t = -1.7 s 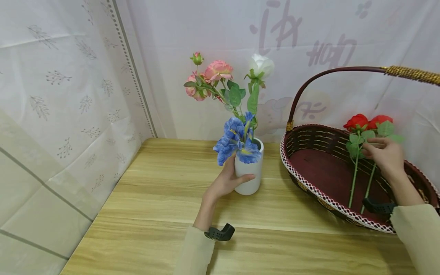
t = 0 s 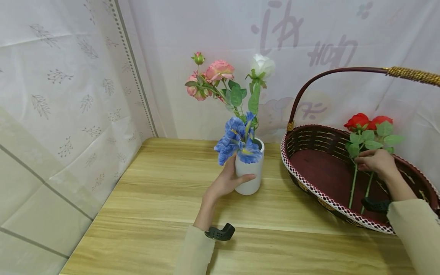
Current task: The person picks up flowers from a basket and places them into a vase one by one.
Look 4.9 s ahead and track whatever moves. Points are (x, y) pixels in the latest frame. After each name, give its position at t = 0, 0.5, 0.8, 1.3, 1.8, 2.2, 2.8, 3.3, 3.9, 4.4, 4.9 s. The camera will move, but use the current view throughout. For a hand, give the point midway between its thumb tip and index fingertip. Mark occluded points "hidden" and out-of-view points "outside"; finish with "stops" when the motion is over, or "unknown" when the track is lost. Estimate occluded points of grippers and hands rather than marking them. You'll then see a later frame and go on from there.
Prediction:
red rose: hidden (359, 149) (360, 147) (367, 141) (373, 133) (372, 129) (366, 127) (359, 127) (342, 134) (331, 136) (322, 137)

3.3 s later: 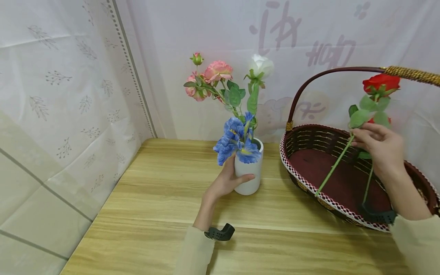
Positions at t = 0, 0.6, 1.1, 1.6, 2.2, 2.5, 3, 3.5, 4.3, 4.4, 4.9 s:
red rose: (357, 127) (341, 133) (329, 135) (320, 137) (311, 128) (311, 120) (314, 98) (316, 83) (320, 71) (320, 71) (310, 79)
right hand: (352, 128) (336, 135) (325, 139) (316, 142) (306, 134) (305, 126) (307, 108) (309, 94) (310, 78) (309, 78) (298, 88)

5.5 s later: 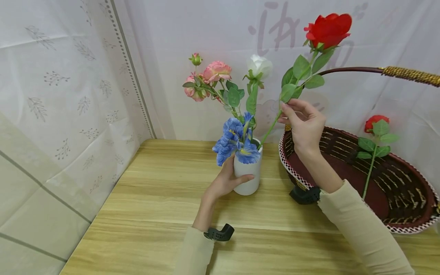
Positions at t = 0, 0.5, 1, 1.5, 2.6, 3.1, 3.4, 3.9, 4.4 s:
red rose: (290, 96) (280, 107) (274, 114) (268, 116) (263, 118) stops
right hand: (279, 103) (271, 112) (264, 119) (261, 122) (257, 127) (259, 128) (260, 129) (264, 134) (274, 139)

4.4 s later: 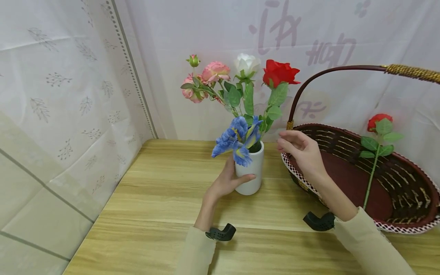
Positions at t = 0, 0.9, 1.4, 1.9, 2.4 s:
right hand: (275, 139) (312, 140) (331, 136) (354, 128) (367, 130)

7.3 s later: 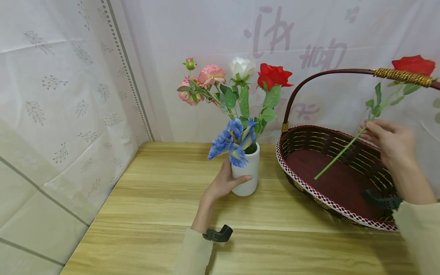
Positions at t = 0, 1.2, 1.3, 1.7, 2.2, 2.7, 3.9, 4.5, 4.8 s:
red rose: (371, 121) (342, 128) (341, 130) (332, 137) (322, 141) (312, 140) (327, 100) (335, 88) (332, 87)
right hand: (365, 120) (334, 132) (331, 134) (324, 141) (316, 145) (305, 145) (318, 104) (324, 92) (320, 91)

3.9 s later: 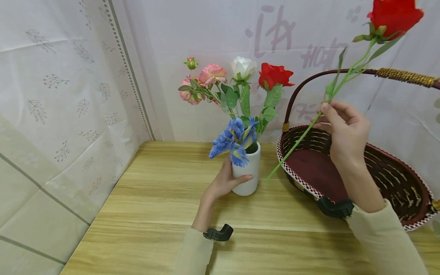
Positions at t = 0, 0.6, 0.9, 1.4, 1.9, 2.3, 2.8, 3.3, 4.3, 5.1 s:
red rose: (328, 100) (337, 88) (333, 87) (313, 96) (299, 106) (290, 112) (283, 116) (276, 120) (268, 125) (267, 129)
right hand: (319, 104) (325, 92) (321, 90) (302, 101) (288, 110) (281, 116) (272, 124) (265, 128) (257, 137) (256, 140)

